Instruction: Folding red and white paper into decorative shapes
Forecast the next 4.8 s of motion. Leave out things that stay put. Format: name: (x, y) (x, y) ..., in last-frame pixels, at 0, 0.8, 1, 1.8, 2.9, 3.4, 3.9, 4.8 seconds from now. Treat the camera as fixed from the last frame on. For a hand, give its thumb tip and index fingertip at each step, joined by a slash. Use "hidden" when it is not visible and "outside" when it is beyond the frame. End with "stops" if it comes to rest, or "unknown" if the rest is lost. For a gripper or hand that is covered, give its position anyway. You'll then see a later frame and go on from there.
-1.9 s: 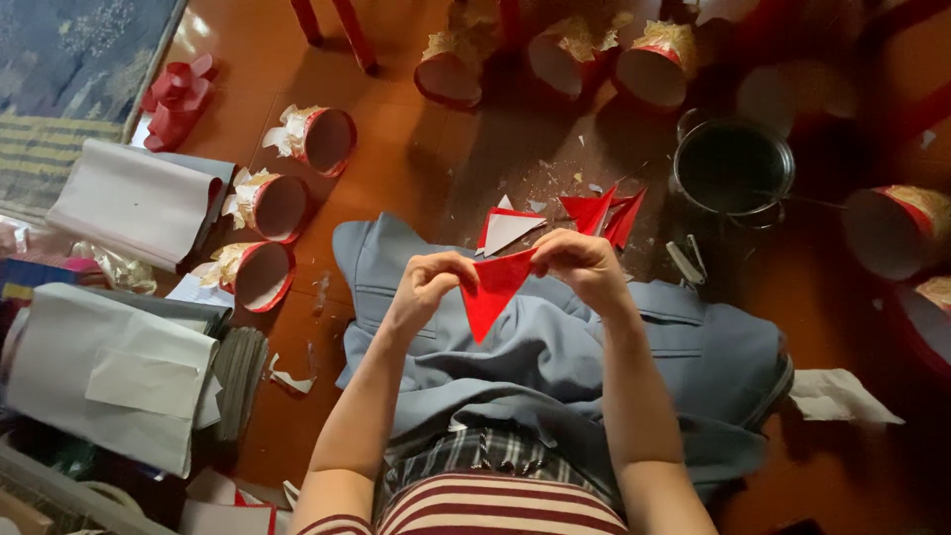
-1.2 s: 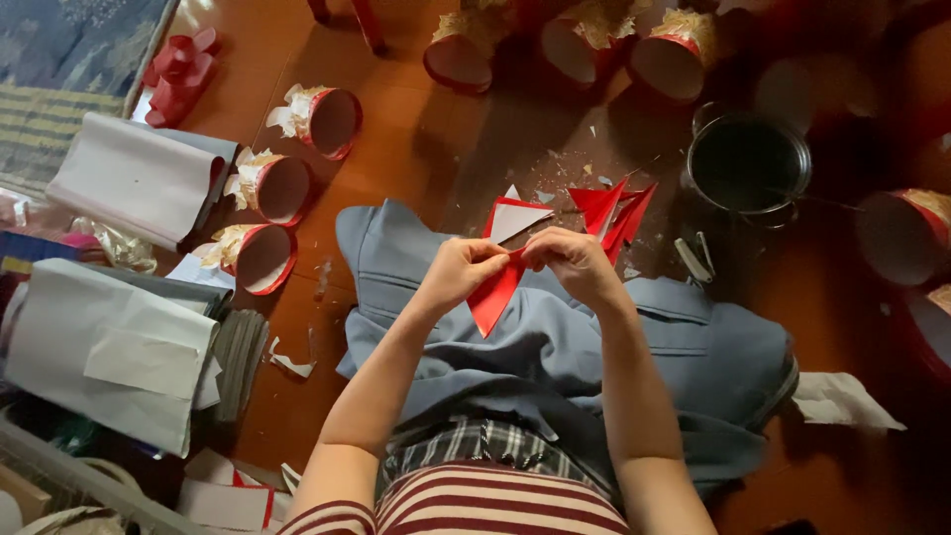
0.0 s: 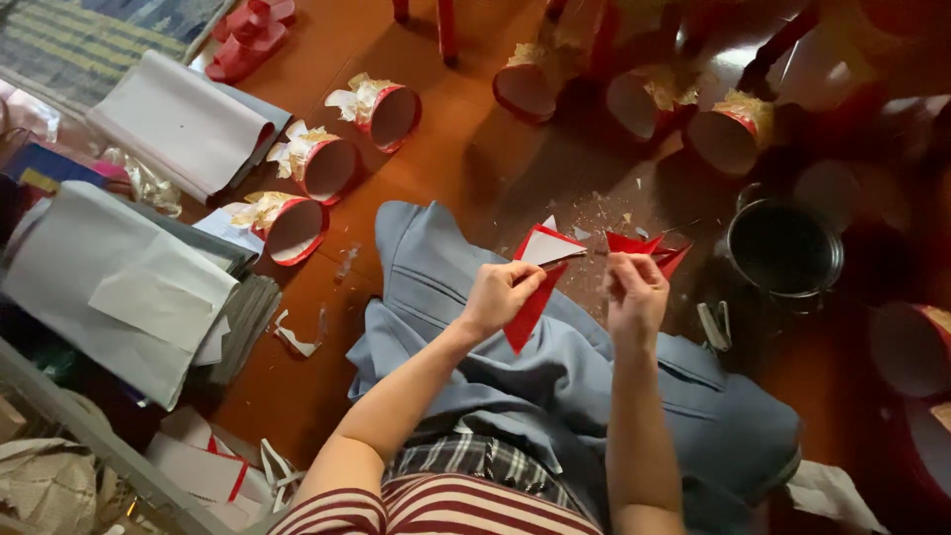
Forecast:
red and white folded paper: (530, 309) (551, 270) (549, 277) (555, 281) (576, 301) (544, 305) (571, 299) (592, 308)
left hand: (538, 277)/(545, 276) (538, 287)/(545, 271) (517, 292)/(535, 260) (553, 289)/(552, 299) (578, 295)/(576, 314) (551, 285)/(554, 307) (566, 286)/(565, 288) (583, 309)/(577, 317)
right hand: (609, 256)/(613, 263) (587, 270)/(590, 262) (585, 285)/(589, 282) (576, 272)/(568, 256) (597, 264)/(603, 266) (641, 264)/(639, 266) (578, 272)/(581, 286) (620, 268)/(619, 270)

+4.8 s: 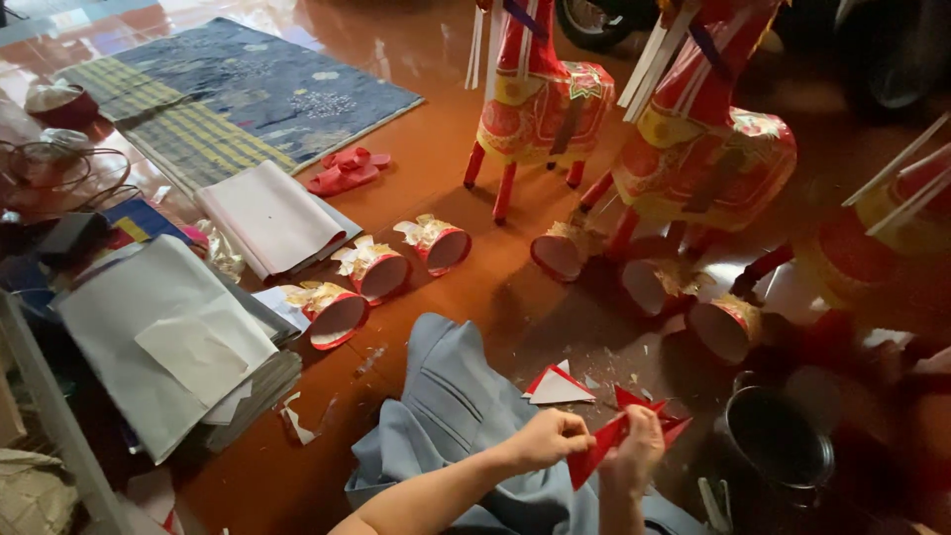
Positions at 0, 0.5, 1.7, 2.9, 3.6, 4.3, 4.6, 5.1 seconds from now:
red and white folded paper: (597, 450) (562, 373) (606, 390) (683, 449) stops
red and white folded paper: hidden hidden (549, 386) (564, 395) (572, 396) (589, 407) (582, 416) (577, 415)
left hand: (593, 443)/(587, 450) (558, 378)/(565, 375) (546, 390)/(549, 386) (546, 396)/(552, 373) (559, 402)/(561, 395) (573, 404)/(567, 406) (561, 398)/(554, 396) (548, 365)/(547, 362)
right hand: (631, 410)/(630, 411) (578, 411)/(573, 407) (618, 412)/(617, 426) (587, 435)/(593, 420) (577, 446)/(581, 429) (594, 417)/(600, 412) (593, 425)/(592, 421) (589, 424)/(586, 419)

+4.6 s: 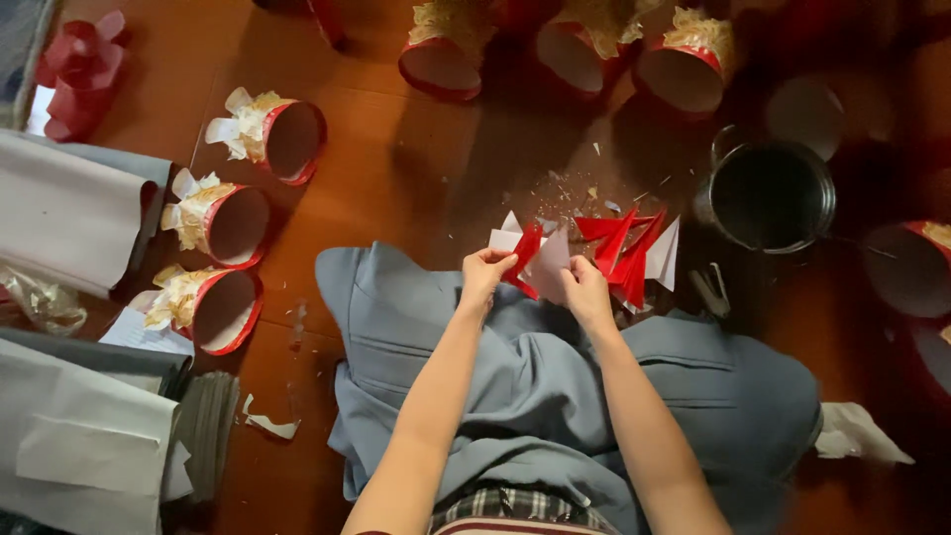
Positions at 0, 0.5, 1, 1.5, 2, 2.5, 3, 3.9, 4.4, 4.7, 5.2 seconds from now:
red and white folded paper: (548, 267) (543, 266) (530, 282) (536, 326) (544, 332) (541, 317) (527, 356) (524, 337) (528, 326) (532, 323) (536, 295)
left hand: (519, 255)/(511, 253) (489, 241)/(487, 238) (524, 282)/(517, 273) (535, 322)/(532, 312) (547, 331)/(552, 313) (561, 338)/(542, 310) (514, 372)/(520, 352) (534, 347)/(535, 360) (537, 334)/(535, 356) (537, 332)/(535, 351) (539, 307)/(540, 322)
right hand: (562, 273)/(560, 267) (558, 271)/(553, 265) (544, 278)/(539, 271) (556, 292)/(559, 294) (565, 292)/(566, 297) (582, 279)/(587, 292) (584, 351)/(580, 339) (545, 341)/(530, 320) (539, 304)/(544, 305) (543, 301)/(552, 308) (536, 295)/(542, 305)

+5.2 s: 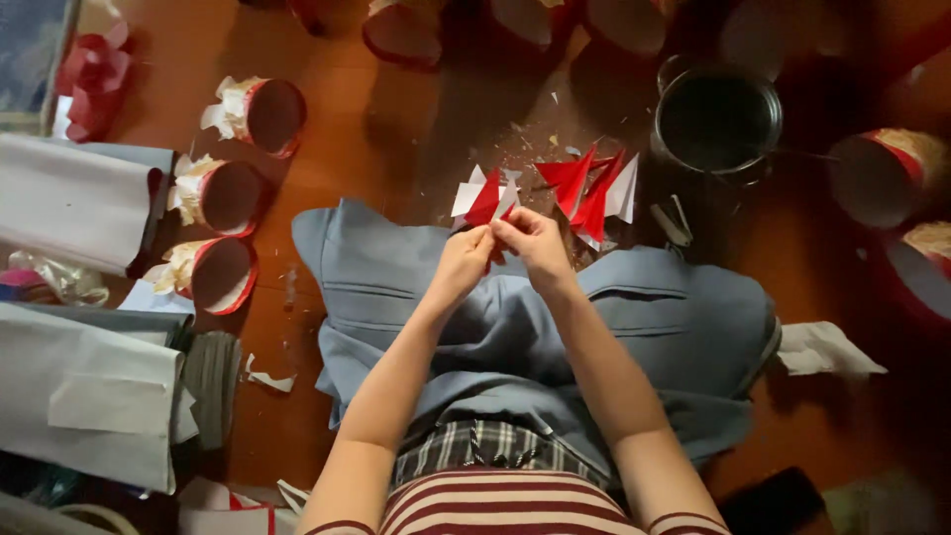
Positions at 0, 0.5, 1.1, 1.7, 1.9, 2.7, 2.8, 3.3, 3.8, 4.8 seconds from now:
red and white folded paper: (498, 227) (605, 191) (586, 181) stops
red and white folded paper: (484, 201) (484, 201) (487, 185) (522, 230) (521, 224) (519, 227) (517, 217) (504, 248) (496, 244) (479, 291)
left hand: (497, 234)/(501, 251) (494, 227)/(498, 223) (483, 196)/(483, 191) (520, 222)/(519, 218) (518, 222)/(511, 192) (524, 209)/(516, 201) (522, 205)/(518, 198) (506, 237)/(502, 219) (504, 237)/(500, 241) (477, 294)/(484, 281)
right hand: (494, 223)/(501, 232) (621, 170)/(626, 175) (610, 160)/(634, 133) (619, 189)/(624, 187) (607, 190)/(606, 187) (567, 215)/(572, 220) (565, 214)/(565, 230) (535, 228)/(540, 223) (531, 227)/(536, 223) (536, 282)/(523, 276)

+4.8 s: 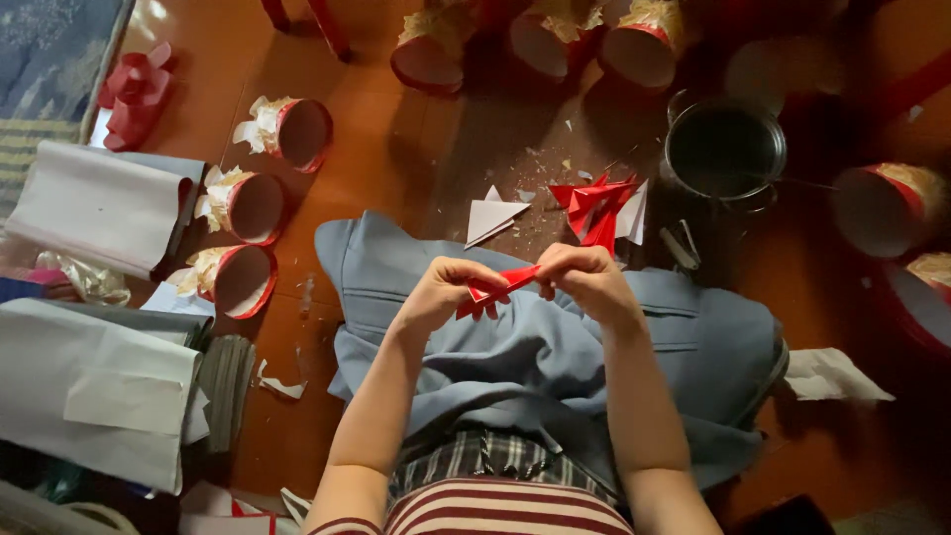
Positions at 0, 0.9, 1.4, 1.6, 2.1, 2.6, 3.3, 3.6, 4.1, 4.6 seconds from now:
red and white folded paper: (498, 288) (498, 305) (514, 281) (515, 274) (518, 270) (520, 273) (544, 261) (513, 244) (506, 237) (520, 288)
left hand: (494, 294)/(501, 282) (518, 290)/(514, 311) (521, 267)/(521, 284) (516, 260)/(521, 283) (520, 264)/(523, 285) (518, 265)/(521, 293) (504, 294)/(520, 295) (506, 246)/(498, 221) (513, 231)/(510, 219) (527, 283)/(527, 283)
right hand: (550, 285)/(538, 278) (544, 282)/(531, 293) (519, 256)/(515, 245) (515, 255)/(515, 250) (524, 246)/(518, 242) (527, 244)/(525, 246) (565, 225)/(571, 234) (529, 248)/(536, 207) (523, 271)/(522, 224) (532, 245)/(528, 233)

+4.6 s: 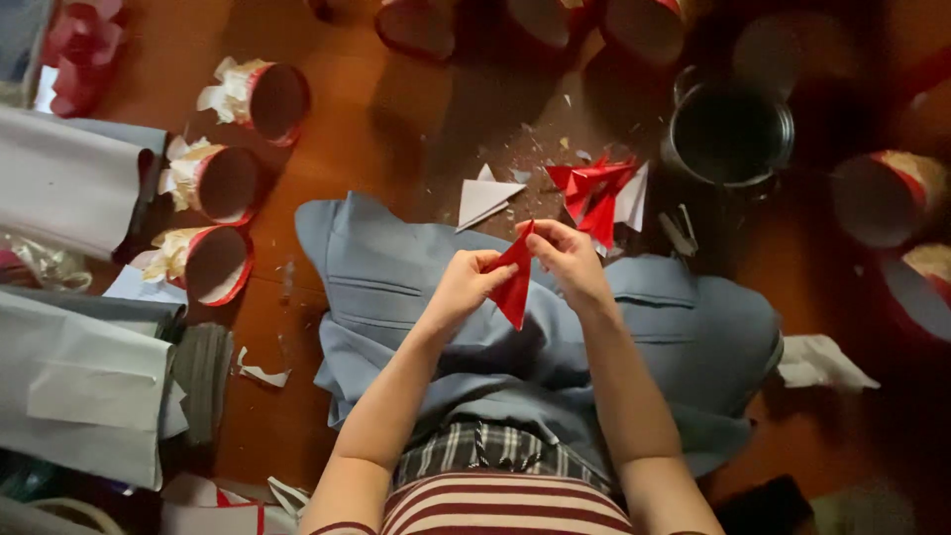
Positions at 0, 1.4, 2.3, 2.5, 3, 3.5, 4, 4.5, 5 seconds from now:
red and white folded paper: (514, 279) (517, 240) (514, 254) (511, 247) (506, 239) (532, 223) (544, 215) (540, 196) (545, 207)
small stapler: (679, 230) (679, 230) (679, 230) (679, 230) (679, 230) (679, 230) (679, 230) (679, 225) (561, 218)
left hand: (521, 274)/(521, 274) (506, 251)/(500, 242) (528, 261)/(523, 240) (513, 265)/(512, 241) (504, 255)/(500, 241) (528, 234)/(528, 221) (530, 228)/(531, 235) (517, 214)/(517, 216) (527, 216)/(525, 216)
right hand: (527, 236)/(523, 222) (541, 235)/(539, 229) (518, 269)/(522, 258) (518, 279)/(513, 263) (512, 271)/(501, 259) (529, 244)/(532, 228) (531, 226)/(542, 203) (668, 233)/(682, 220) (551, 231)/(554, 220)

